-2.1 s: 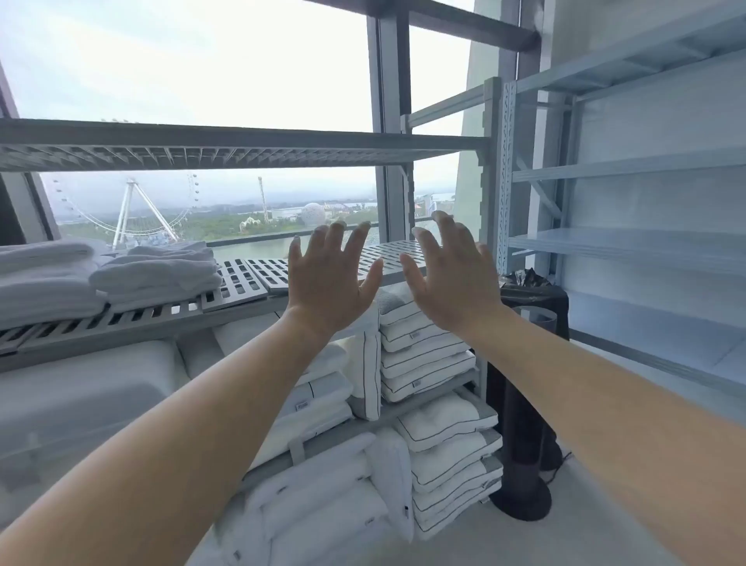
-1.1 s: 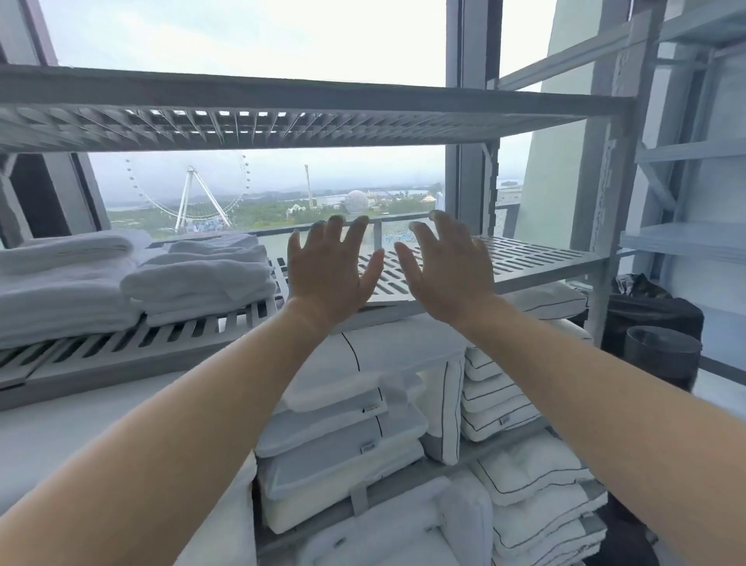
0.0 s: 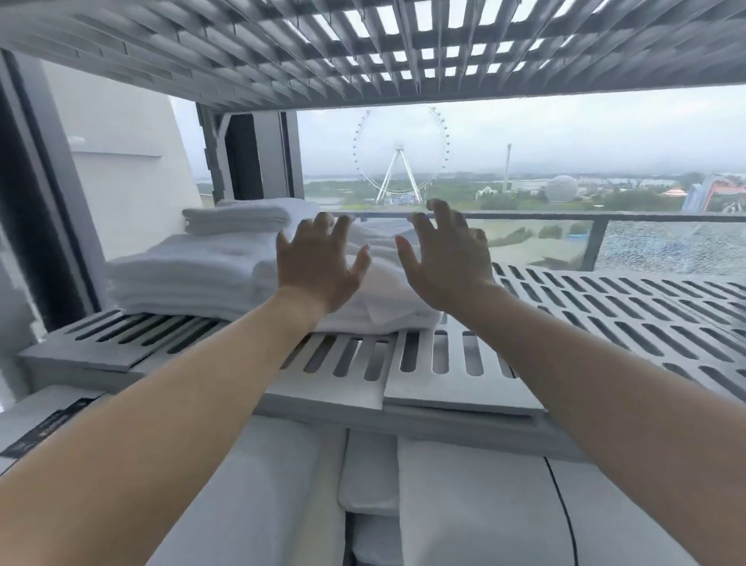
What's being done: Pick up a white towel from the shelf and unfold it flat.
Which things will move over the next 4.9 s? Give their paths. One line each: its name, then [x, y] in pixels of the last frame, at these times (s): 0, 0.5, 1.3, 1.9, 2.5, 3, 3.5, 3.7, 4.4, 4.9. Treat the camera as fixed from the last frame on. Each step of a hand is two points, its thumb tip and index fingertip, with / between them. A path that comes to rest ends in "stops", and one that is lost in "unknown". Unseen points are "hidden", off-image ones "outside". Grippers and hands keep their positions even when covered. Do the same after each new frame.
white towel: [382, 264] [382, 264] [330, 255] [336, 262] [435, 238] [659, 312] outside outside outside outside
left hand: [364, 247]/[346, 220] [313, 241]/[299, 215] [332, 251]/[321, 237] [322, 284]/[330, 253] [405, 249]/[422, 226] [634, 345]/[652, 310] outside outside outside outside
right hand: [400, 240]/[414, 221] [344, 253]/[348, 226] [341, 245]/[350, 237] [342, 277]/[349, 259] [470, 258]/[452, 229] [713, 358]/[685, 319] outside outside outside outside

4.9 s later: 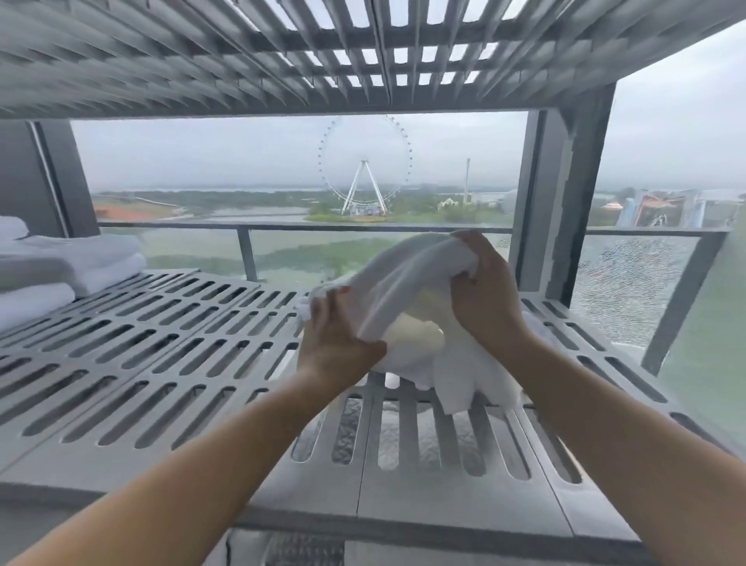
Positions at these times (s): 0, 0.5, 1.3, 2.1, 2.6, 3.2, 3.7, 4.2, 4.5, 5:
white towel: [417, 315] [391, 339] [411, 337] [365, 365] [377, 361] [391, 378] [391, 346] [385, 346] [388, 350] [371, 346]
left hand: [377, 345]/[349, 292] [326, 317]/[350, 295] [347, 363]/[373, 321] [270, 384]/[308, 345] [351, 296]/[356, 287] [370, 294]/[383, 288] [369, 287]/[366, 277] [367, 283]/[366, 280] [376, 316]/[373, 297] [332, 293]/[342, 290]
right hand: [464, 273]/[443, 238] [404, 361]/[405, 287] [441, 367]/[422, 316] [399, 388]/[404, 349] [390, 303]/[384, 296] [402, 310]/[403, 294] [413, 273]/[418, 272] [397, 281]/[396, 285] [383, 312]/[383, 296] [357, 297]/[353, 294]

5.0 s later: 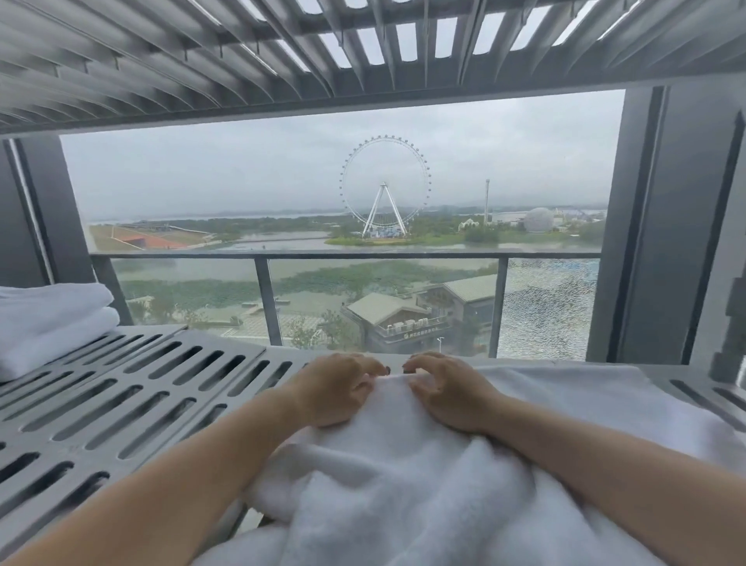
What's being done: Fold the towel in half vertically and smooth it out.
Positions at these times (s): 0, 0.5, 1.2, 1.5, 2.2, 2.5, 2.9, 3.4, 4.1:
white towel: [437, 467] [421, 464] [429, 465] [434, 468] [495, 470] [499, 478] [512, 552] outside [478, 458]
left hand: [372, 376]/[386, 367] [370, 358]/[358, 350] [399, 375]/[403, 361] [425, 431]/[426, 382] [510, 400]/[499, 371] [506, 404]/[495, 381] [469, 480]/[469, 472] outside/[375, 564] [368, 372]/[411, 343]
right hand: [410, 380]/[402, 371] [434, 356]/[445, 356] [431, 371]/[428, 358] [424, 391]/[417, 385] [522, 399]/[506, 373] [536, 392]/[524, 372] [529, 522]/[510, 513] outside [592, 388]/[552, 352]

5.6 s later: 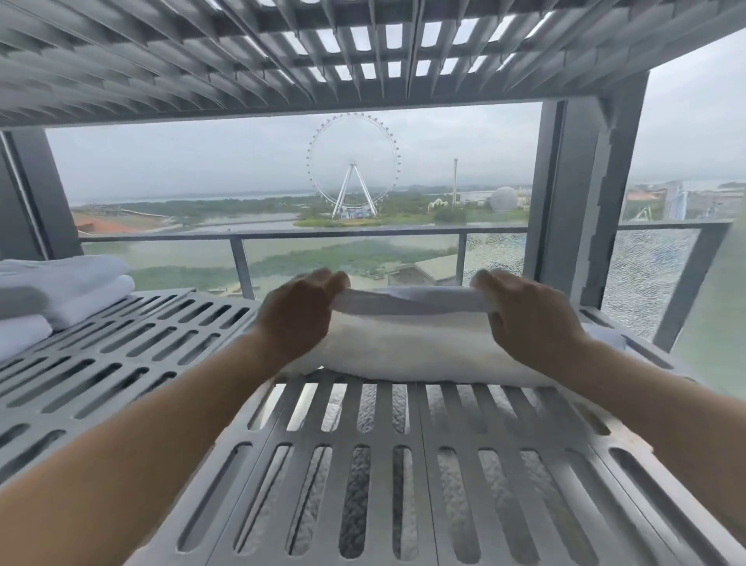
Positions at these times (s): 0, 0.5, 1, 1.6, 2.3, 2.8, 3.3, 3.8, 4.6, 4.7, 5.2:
white towel: [420, 336] [420, 431] [413, 439] [415, 335] [422, 340] [415, 335] [412, 347] [419, 343] stops
left hand: [314, 296]/[342, 279] [247, 446]/[308, 411] [282, 497]/[322, 432] [349, 354]/[359, 340] [370, 382]/[369, 365] [409, 372]/[406, 346] [506, 362]/[493, 366] [497, 366]/[481, 376] [491, 340]/[488, 319] [489, 364]/[496, 341] [534, 377]/[523, 366]
right hand: [500, 305]/[482, 290] [563, 470]/[529, 447] [489, 496]/[490, 424] [471, 358]/[477, 343] [499, 358]/[473, 347] [494, 360]/[484, 350] [570, 379]/[554, 376] [556, 352]/[565, 344] [547, 354]/[555, 371] [541, 365]/[541, 374] [547, 366]/[556, 372]

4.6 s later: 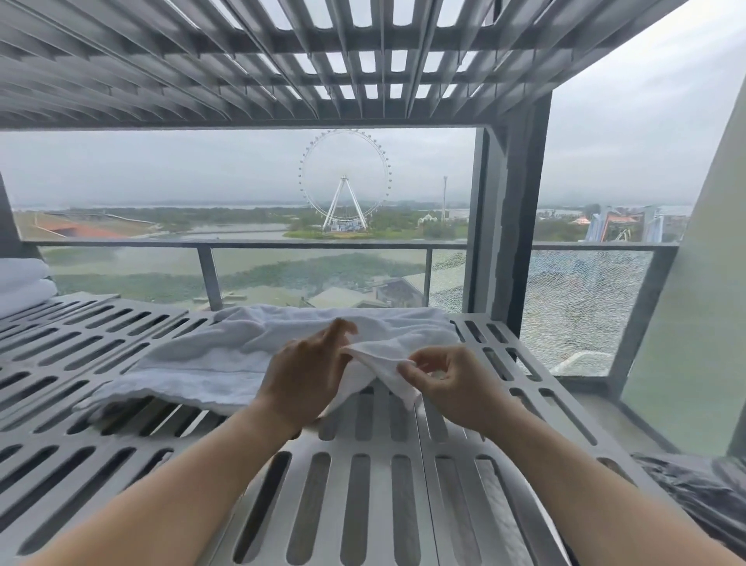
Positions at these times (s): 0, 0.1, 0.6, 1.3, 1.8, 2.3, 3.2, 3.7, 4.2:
white towel: [280, 348] [277, 350] [278, 349] [274, 353] [269, 353] [277, 353] [280, 355] [288, 348] [295, 346]
left hand: [352, 349]/[352, 329] [353, 372]/[358, 350] [385, 385]/[378, 375] [383, 360]/[374, 361] [365, 342]/[351, 348] [391, 367]/[372, 336] [386, 360]/[377, 358] [354, 367]/[355, 356] [356, 365]/[361, 361]
right hand: [398, 363]/[401, 380] [393, 374]/[391, 382] [403, 375]/[409, 381] [400, 368]/[397, 358] [396, 377]/[380, 346] [390, 353]/[404, 362] [389, 366]/[396, 340] [435, 345]/[447, 356] [400, 362]/[407, 360]

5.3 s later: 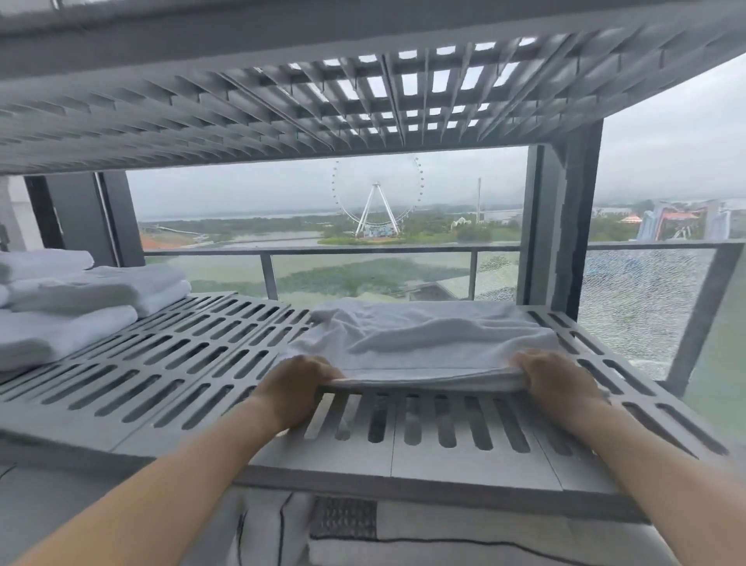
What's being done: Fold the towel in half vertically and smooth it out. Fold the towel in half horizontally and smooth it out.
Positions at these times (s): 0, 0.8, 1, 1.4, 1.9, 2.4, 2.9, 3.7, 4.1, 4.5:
white towel: [420, 344] [420, 364] [417, 364] [410, 372] [402, 379] [406, 373] [405, 377] [408, 369] [403, 371] [406, 365]
left hand: [318, 374]/[347, 377] [359, 399]/[350, 412] [353, 373]/[367, 374] [339, 401]/[348, 377] [350, 357]/[354, 358] [367, 313]/[372, 319] [367, 319]/[367, 315] [373, 317]/[374, 309] [372, 317]/[368, 322] [363, 306]/[358, 308]
right hand: [536, 365]/[517, 373] [457, 378]/[450, 388] [428, 369]/[420, 367] [428, 395]/[423, 371] [436, 338]/[433, 346] [437, 310]/[434, 314] [435, 321]/[440, 320] [426, 315]/[425, 308] [429, 307]/[429, 311] [434, 307]/[440, 306]

